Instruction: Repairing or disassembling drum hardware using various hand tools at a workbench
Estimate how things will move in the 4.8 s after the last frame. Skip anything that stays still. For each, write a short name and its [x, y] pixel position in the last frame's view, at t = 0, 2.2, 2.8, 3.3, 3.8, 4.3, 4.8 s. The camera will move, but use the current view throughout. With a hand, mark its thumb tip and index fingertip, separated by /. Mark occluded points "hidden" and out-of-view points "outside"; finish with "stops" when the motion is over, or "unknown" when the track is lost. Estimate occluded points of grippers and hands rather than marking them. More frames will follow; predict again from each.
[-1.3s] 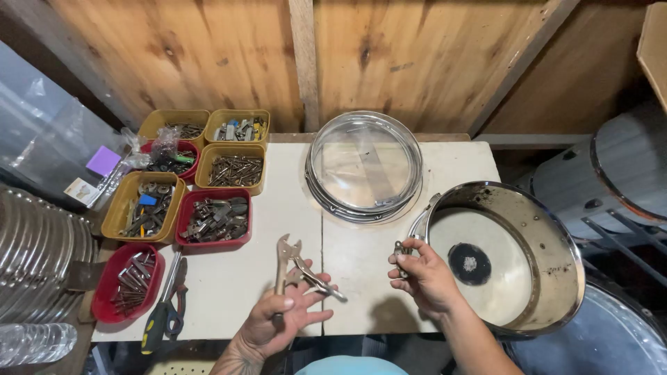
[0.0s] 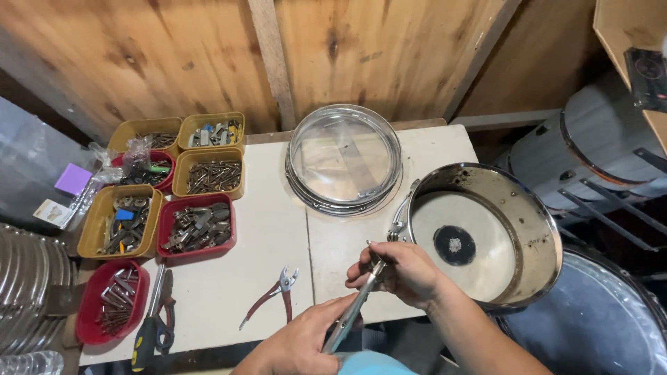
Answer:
teal-handled locking pliers: [353, 308] hidden [287, 298] [296, 295] [292, 290] [301, 266] [300, 269]
small metal drum bracket: [375, 256] hidden [302, 238] [305, 236] [295, 231] [282, 212] [273, 219]
right hand: [372, 244]/[363, 262] [385, 299]/[360, 302] [372, 281]/[353, 275] [356, 323]/[346, 307] [356, 318]/[346, 318] [320, 344]/[324, 357] [328, 344]/[349, 337]

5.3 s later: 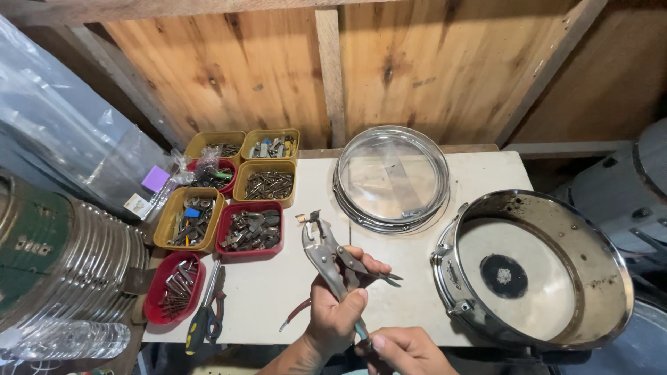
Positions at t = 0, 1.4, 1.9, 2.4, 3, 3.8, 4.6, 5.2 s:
teal-handled locking pliers: [335, 271] [362, 316] [369, 330] [371, 329] [373, 331] [374, 330] [374, 331] [372, 324]
small metal drum bracket: [310, 218] [375, 263] [385, 277] [384, 277] [384, 277] [384, 276] [383, 274] [381, 270]
left hand: [364, 291]/[362, 255] [380, 355]/[396, 335] [392, 358]/[404, 352] [388, 339]/[405, 351] [391, 348]/[406, 351] [394, 354]/[406, 351] [399, 361]/[406, 351] [385, 336]/[404, 339]
right hand: [374, 339]/[359, 356] [416, 286]/[412, 253] [398, 292]/[395, 272] [399, 297]/[398, 273] [400, 296]/[399, 274] [402, 296]/[399, 273] [403, 299]/[396, 274] [397, 283]/[398, 259]

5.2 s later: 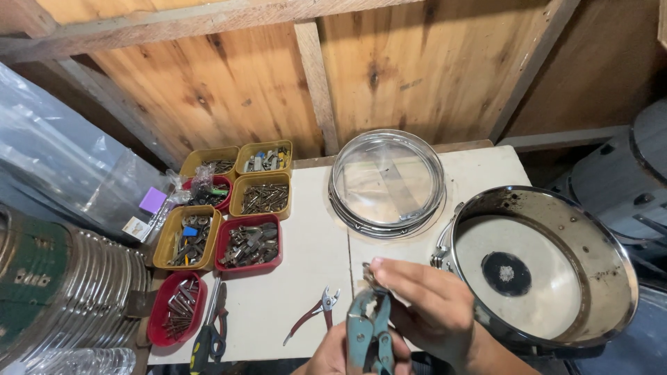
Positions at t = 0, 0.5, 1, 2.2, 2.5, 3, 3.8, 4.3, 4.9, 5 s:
teal-handled locking pliers: [368, 333] [331, 277] [330, 274] [329, 276] [328, 276] [345, 282] [328, 277] [325, 276] [331, 279] [340, 280]
small metal drum bracket: [371, 279] [304, 227] [302, 227] [297, 230] [301, 228] [319, 236] [295, 232] [290, 231] [302, 233] [312, 234]
left hand: [382, 345]/[402, 347] [354, 290]/[355, 264] [351, 274]/[350, 258] [348, 265]/[347, 257] [348, 265]/[349, 259] [366, 278]/[364, 270] [347, 267]/[346, 259] [343, 264]/[342, 258] [351, 271]/[351, 263] [359, 275]/[360, 267]
right hand: [384, 293]/[383, 269] [376, 338]/[360, 359] [366, 346]/[370, 352] [356, 347]/[376, 340] [359, 353]/[373, 334] [358, 371]/[379, 287] [378, 333]/[374, 348] [371, 332]/[363, 348] [364, 369]/[385, 299] [362, 366]/[385, 282]

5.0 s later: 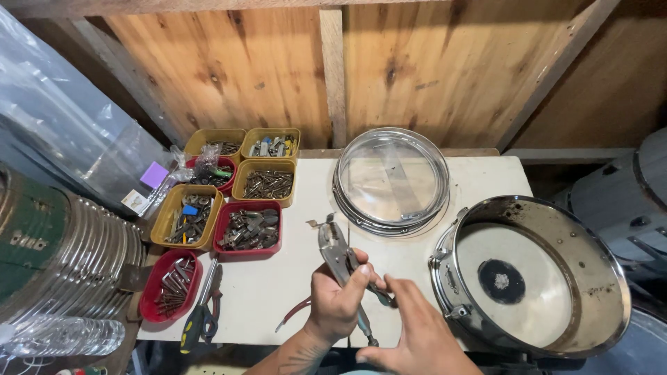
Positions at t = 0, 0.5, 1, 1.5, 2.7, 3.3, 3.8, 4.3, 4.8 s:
teal-handled locking pliers: [344, 271] [357, 278] [362, 271] [354, 272] [335, 261] [352, 267] [358, 274] [363, 273] [363, 270]
small metal drum bracket: [321, 222] [338, 230] [339, 221] [334, 220] [309, 212] [329, 217] [341, 224] [347, 224] [349, 220]
left hand: [365, 267]/[366, 259] [379, 278]/[379, 271] [396, 292]/[383, 270] [380, 277]/[375, 274] [363, 258]/[361, 254] [376, 270]/[375, 267] [383, 278]/[384, 280] [390, 279]/[389, 285] [391, 275]/[390, 286]
right hand: [359, 357]/[387, 277] [362, 352]/[381, 291] [373, 340]/[390, 306] [362, 339]/[379, 310] [361, 325]/[377, 347] [355, 357]/[386, 282] [363, 339]/[382, 319] [367, 339]/[383, 316] [368, 334]/[385, 315]

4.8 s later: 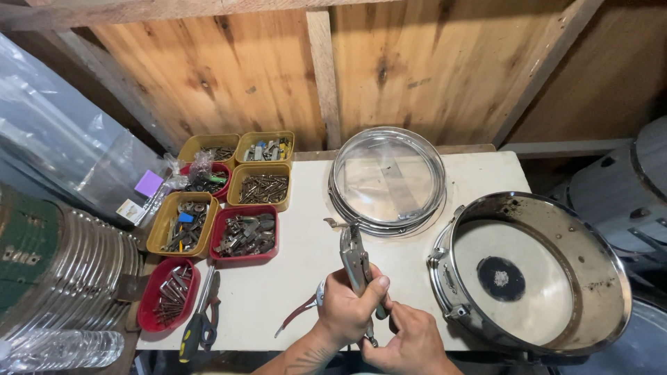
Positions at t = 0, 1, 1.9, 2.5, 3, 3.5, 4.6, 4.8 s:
teal-handled locking pliers: [357, 273] [402, 294] [410, 307] [421, 321] [424, 323] [416, 310] [439, 305] [439, 293]
red-handled pliers: [307, 304] [323, 316] [306, 300] [363, 297] [381, 290] [379, 294] [379, 303] [374, 295]
small metal drum bracket: [341, 224] [386, 262] [388, 285] [413, 281] [415, 281] [412, 273] [425, 278] [420, 266]
left hand: [385, 278]/[384, 289] [344, 289]/[333, 282] [305, 317]/[302, 313] [337, 329]/[373, 301] [359, 334]/[394, 297] [363, 330]/[389, 312] [358, 342]/[386, 324] [356, 337]/[381, 319]
right hand: [366, 338]/[382, 317] [395, 310]/[389, 304] [404, 325]/[389, 319] [418, 321]/[409, 345] [423, 317]/[418, 349] [414, 323]/[407, 330] [415, 314]/[427, 316] [420, 300]/[432, 302]

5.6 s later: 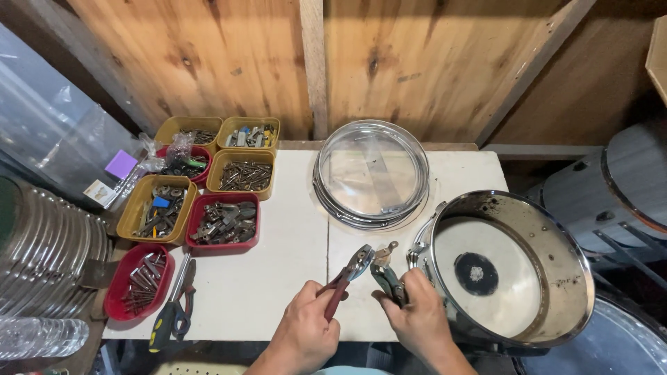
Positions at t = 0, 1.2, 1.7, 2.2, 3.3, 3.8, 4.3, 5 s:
teal-handled locking pliers: [392, 289] [389, 319] [391, 281] [387, 277] [373, 302] [377, 283] [389, 273] [393, 273]
red-handled pliers: [344, 278] [343, 295] [336, 287] [328, 276] [331, 280] stops
small metal drum bracket: [384, 255] [387, 282] [373, 259] [359, 248] [361, 254] [360, 250] [366, 249] [369, 250]
left hand: [328, 318]/[347, 295] [318, 327]/[348, 313] [316, 327]/[340, 311] [312, 321]/[332, 302] [320, 326]/[343, 306] stops
right hand: [377, 296]/[403, 295] [403, 327]/[390, 329] [371, 280]/[373, 274] [371, 287]/[379, 264] [377, 278]/[356, 292] [358, 284]/[369, 271] [383, 278]/[387, 253] [381, 274]/[387, 275]

